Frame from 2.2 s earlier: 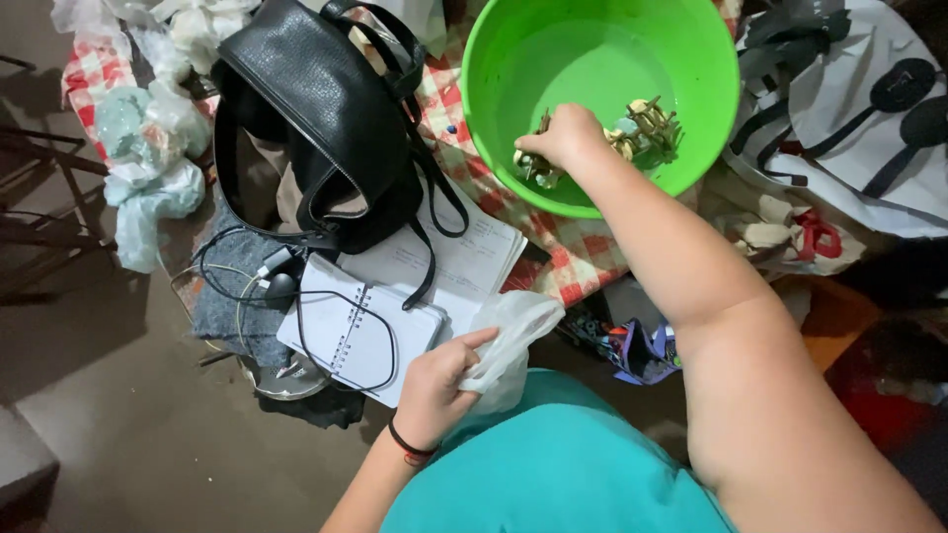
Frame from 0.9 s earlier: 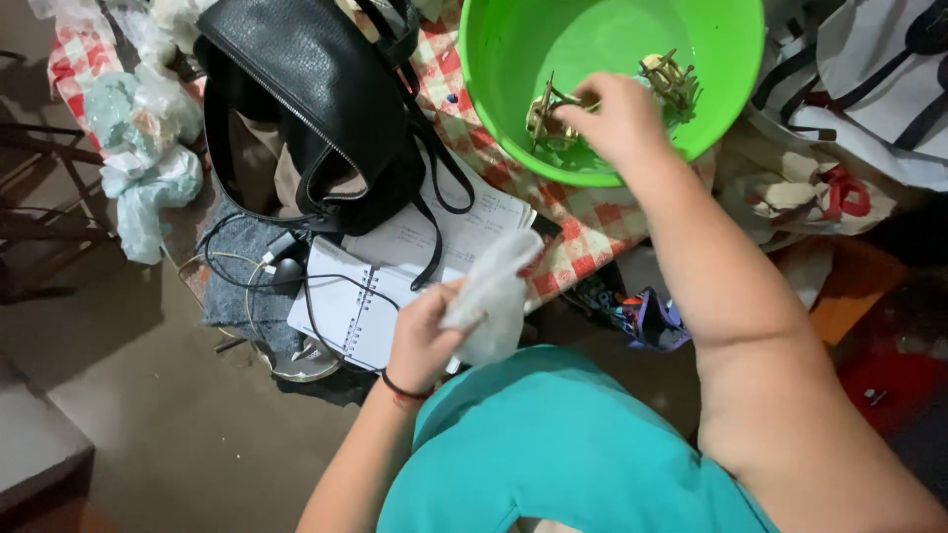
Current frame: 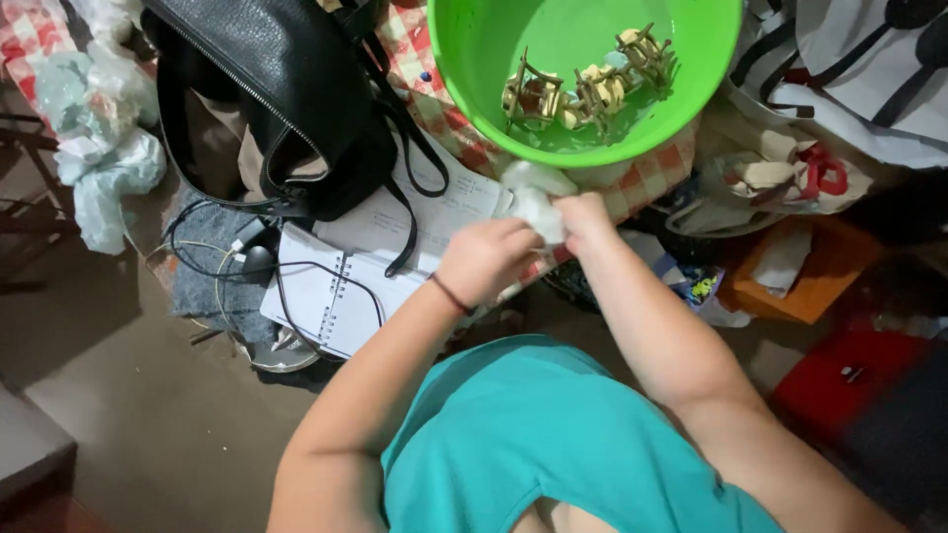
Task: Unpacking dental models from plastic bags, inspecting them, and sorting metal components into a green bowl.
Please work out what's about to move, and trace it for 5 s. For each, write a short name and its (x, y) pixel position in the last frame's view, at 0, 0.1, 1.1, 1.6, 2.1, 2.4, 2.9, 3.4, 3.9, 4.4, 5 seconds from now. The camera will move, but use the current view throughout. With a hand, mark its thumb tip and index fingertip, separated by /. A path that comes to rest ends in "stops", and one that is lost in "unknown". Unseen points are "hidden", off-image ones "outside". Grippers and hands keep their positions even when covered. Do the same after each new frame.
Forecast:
small translucent plastic bag: (536, 203) (522, 185) (491, 146) hidden hidden hidden (536, 229) hidden hidden hidden hidden
left hand: (536, 261)/(537, 247) (537, 242)/(536, 226) (531, 191)/(519, 175) (544, 182)/(525, 174) (539, 193)/(526, 182) (530, 190)/(530, 187) (290, 392)/(281, 375) outside outside outside outside
right hand: (543, 202)/(548, 196) (526, 187)/(533, 182) (557, 161)/(545, 144) (563, 158)/(546, 147) (563, 161)/(547, 149) (561, 163)/(544, 146) (461, 263)/(455, 270) (91, 491)/(126, 475) outside outside outside

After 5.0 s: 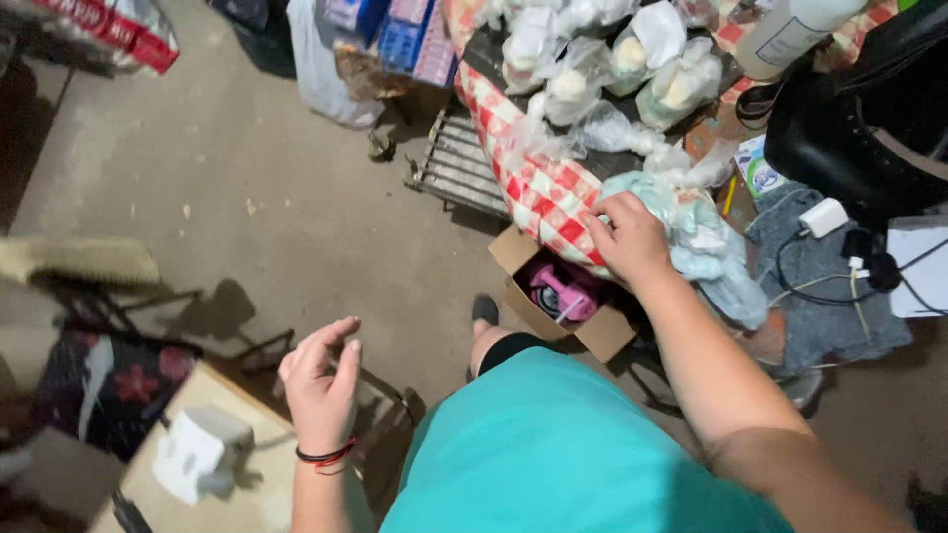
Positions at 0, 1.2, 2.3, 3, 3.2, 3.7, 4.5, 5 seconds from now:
translucent plastic wrapping bag: (572, 86) (582, 89) (574, 105) (576, 94) (575, 96) (577, 97) (592, 78) (600, 74)
white and teal dental model on brass articulator: hidden (580, 78) (580, 78) (580, 78) (580, 78) (580, 78) (569, 93) (575, 95)
left hand: (354, 343)/(354, 328) (494, 16)/(503, 14) (556, 135)/(558, 126) (550, 121)/(551, 118) (552, 116)/(551, 115) (547, 118)/(553, 105) (581, 76)/(574, 85) (582, 91)/(587, 71)
right hand: (590, 218)/(591, 213) (572, 122)/(584, 112) (569, 130)/(576, 121) (570, 124)/(580, 111) (574, 121)/(581, 111) (576, 118)/(583, 117) (585, 85)/(590, 78) (593, 85)/(590, 92)

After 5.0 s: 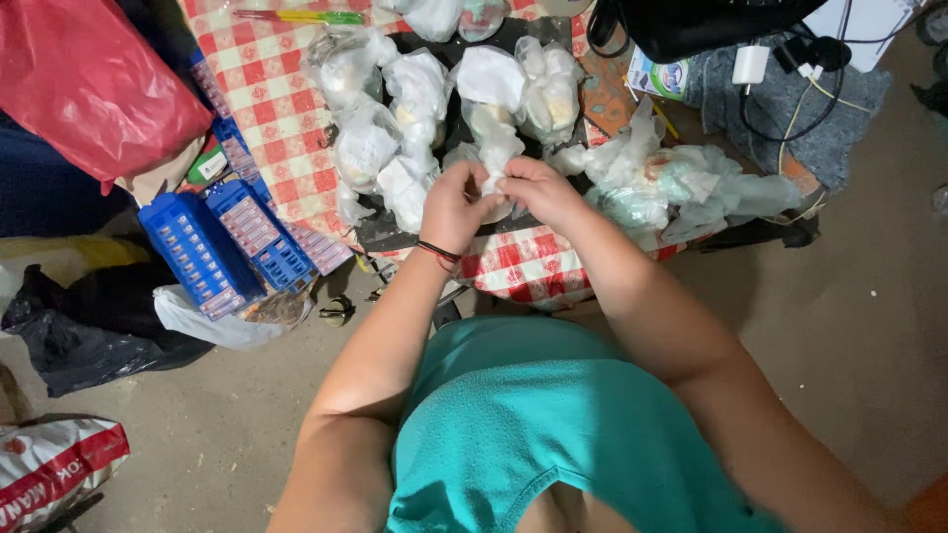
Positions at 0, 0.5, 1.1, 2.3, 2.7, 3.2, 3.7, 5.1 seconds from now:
translucent plastic wrapping bag: (490, 166) (486, 178) (482, 170) (482, 188) (480, 187) (483, 193) (503, 211) (501, 239)
left hand: (499, 199)/(484, 181) (484, 200)/(484, 195) (492, 210)/(479, 186) (458, 224)/(464, 218) (479, 238)/(482, 210) (480, 227)/(484, 224) (507, 198)/(513, 190) (492, 251)/(482, 229)
right hand: (499, 183)/(501, 187) (502, 189)/(502, 185) (500, 193)/(502, 190) (521, 202)/(514, 198) (500, 216)/(507, 187) (516, 214)/(502, 215) (494, 232)/(499, 213) (529, 194)/(527, 191)

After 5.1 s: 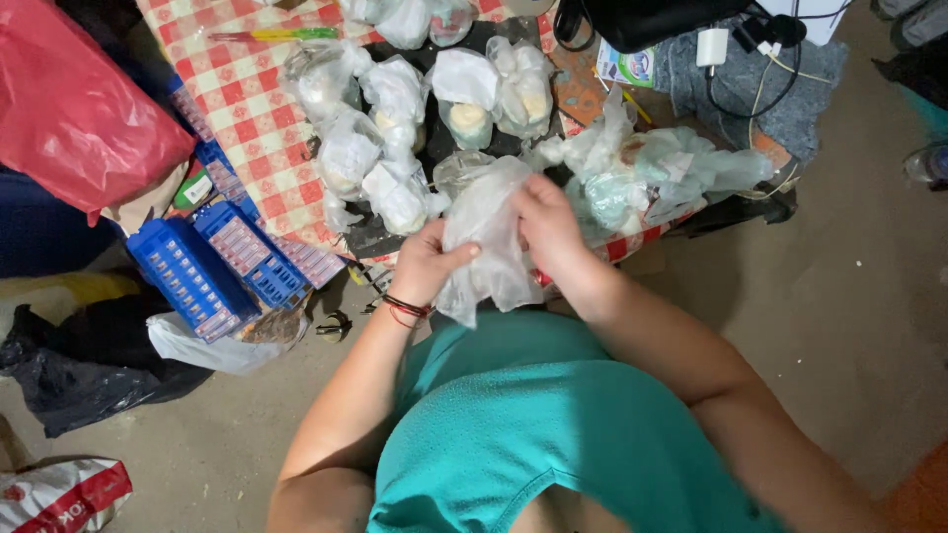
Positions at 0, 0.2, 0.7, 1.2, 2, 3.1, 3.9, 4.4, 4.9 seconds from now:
translucent plastic wrapping bag: (486, 237) (484, 237) (485, 201) (478, 196) (486, 187) (476, 170) (492, 178) (508, 177) (516, 178)
white and teal dental model on brass articulator: hidden hidden hidden hidden (473, 211) (476, 201) (487, 211) (512, 212) (517, 215)
left hand: (478, 249)/(466, 230) (450, 227)/(444, 219) (454, 214)/(433, 190) (491, 248)/(481, 240) (449, 230)/(446, 219) (456, 212)/(438, 188) (446, 193)/(450, 189) (468, 189)/(479, 167) (483, 200)/(482, 204)
right hand: (508, 191)/(506, 188) (532, 179)/(527, 174) (549, 170)/(544, 188) (503, 250)/(485, 246) (510, 220)/(509, 208) (478, 156)/(481, 164) (481, 227)/(496, 186) (511, 234)/(519, 189) (516, 233)/(526, 190)

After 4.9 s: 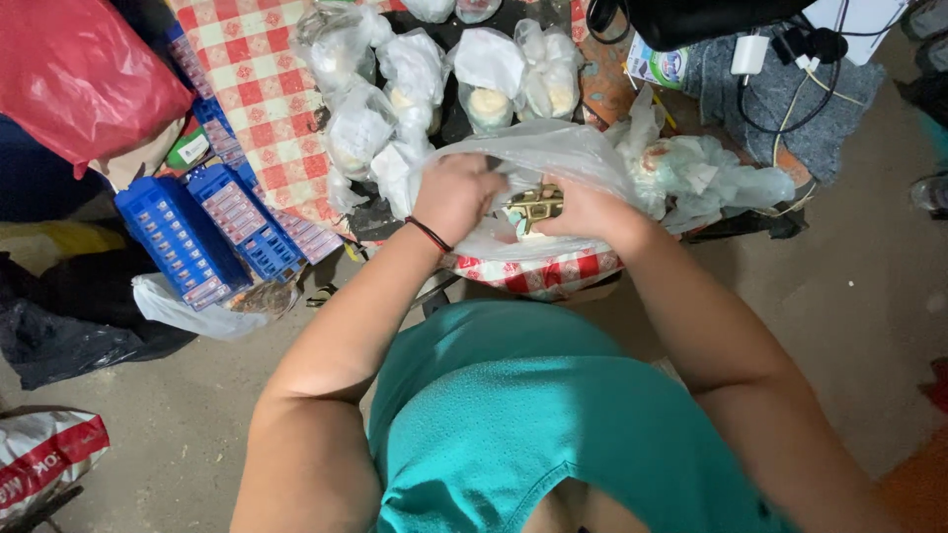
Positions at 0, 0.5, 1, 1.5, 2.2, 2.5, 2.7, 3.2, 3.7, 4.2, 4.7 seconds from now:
translucent plastic wrapping bag: (536, 170) (532, 170) (533, 171) (523, 177) (495, 170) (497, 163) (499, 163) (508, 163) (511, 210) (510, 173) (460, 163)
white and teal dental model on brass articulator: (533, 209) (534, 214) (525, 221) (522, 220) (557, 191) (564, 192) (566, 188) (583, 163) (511, 206) (507, 196) hidden
handwritten white paper note: hidden hidden hidden hidden hidden (522, 206) (527, 192) (524, 202) (473, 157) (459, 145) (533, 181)
left hand: (499, 190)/(498, 194) (512, 201)/(516, 166) (509, 215)/(519, 180) (489, 187)/(487, 181) (512, 216)/(508, 222) (504, 229)/(521, 174) (509, 211)/(521, 178) (497, 199)/(504, 200) (452, 164)/(449, 133) (457, 174)/(452, 148) (514, 191)/(492, 140)
right hand: (531, 228)/(544, 183) (528, 233)/(533, 193) (531, 244)/(524, 203) (533, 243)/(527, 204) (562, 208)/(573, 168) (569, 211)/(578, 173) (571, 209)/(582, 168) (591, 176)/(609, 143) (511, 204)/(519, 161) (524, 165)/(524, 142) (565, 168)/(552, 145)

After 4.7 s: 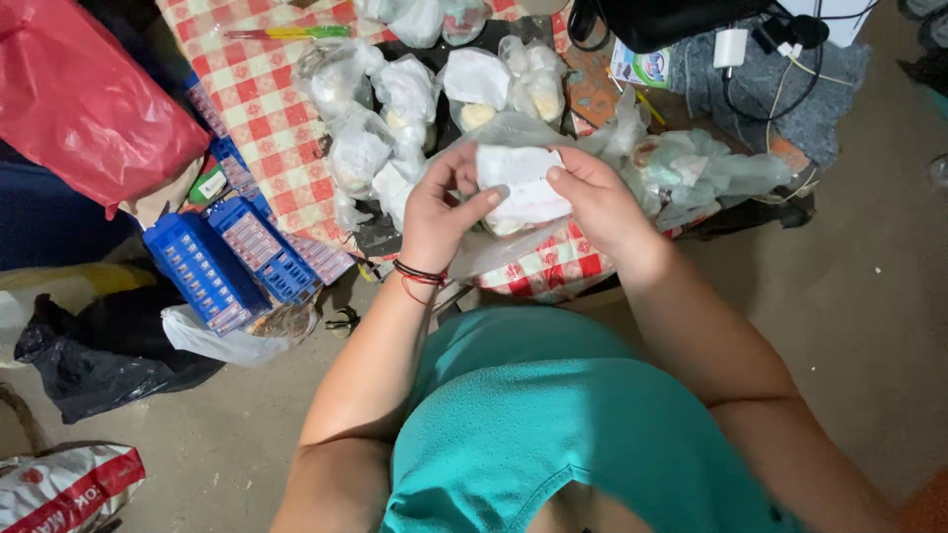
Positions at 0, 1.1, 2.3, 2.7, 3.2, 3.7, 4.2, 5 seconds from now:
handwritten white paper note: (521, 185) (531, 173) (536, 192) (538, 196) (539, 200) (538, 201) (538, 202) (539, 185)
left hand: (503, 196)/(478, 150) (500, 201)/(474, 203) (495, 232)/(486, 183) (495, 240)/(485, 188) (496, 245)/(483, 191) (495, 243)/(483, 191) (497, 240)/(482, 187) (495, 238)/(489, 208)
right hand: (550, 170)/(537, 149) (551, 198)/(544, 200) (579, 223)/(584, 186) (587, 228)/(597, 171) (589, 237)/(600, 176) (588, 237)/(599, 178) (585, 239)/(588, 200) (581, 225)/(573, 201)

